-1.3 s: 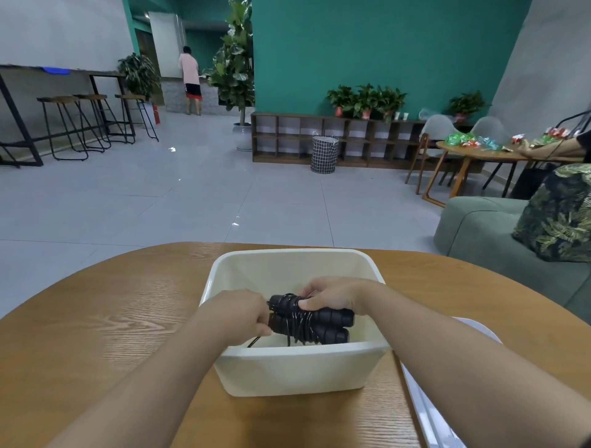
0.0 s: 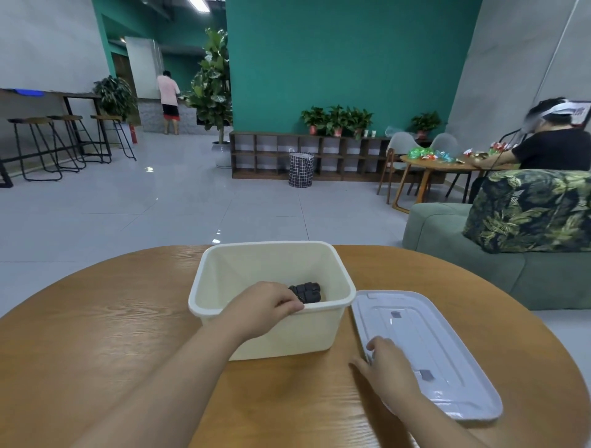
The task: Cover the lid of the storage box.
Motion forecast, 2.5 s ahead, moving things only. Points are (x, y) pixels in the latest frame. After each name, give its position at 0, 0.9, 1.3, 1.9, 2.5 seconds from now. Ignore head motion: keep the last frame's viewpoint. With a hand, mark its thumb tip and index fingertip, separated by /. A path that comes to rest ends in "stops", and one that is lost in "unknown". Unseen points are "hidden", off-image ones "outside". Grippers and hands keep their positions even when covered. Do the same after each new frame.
white plastic lid with gray handle: (422, 349) (353, 219) (306, 227) (276, 264) (280, 294)
left hand: (301, 301)/(298, 311) (268, 244)/(243, 192) (225, 205)/(231, 210) (201, 233)/(207, 238) (225, 281)/(206, 270)
right hand: (353, 354)/(366, 347) (390, 261)/(385, 261) (376, 233)/(369, 223) (340, 259)/(350, 242) (348, 281)/(343, 282)

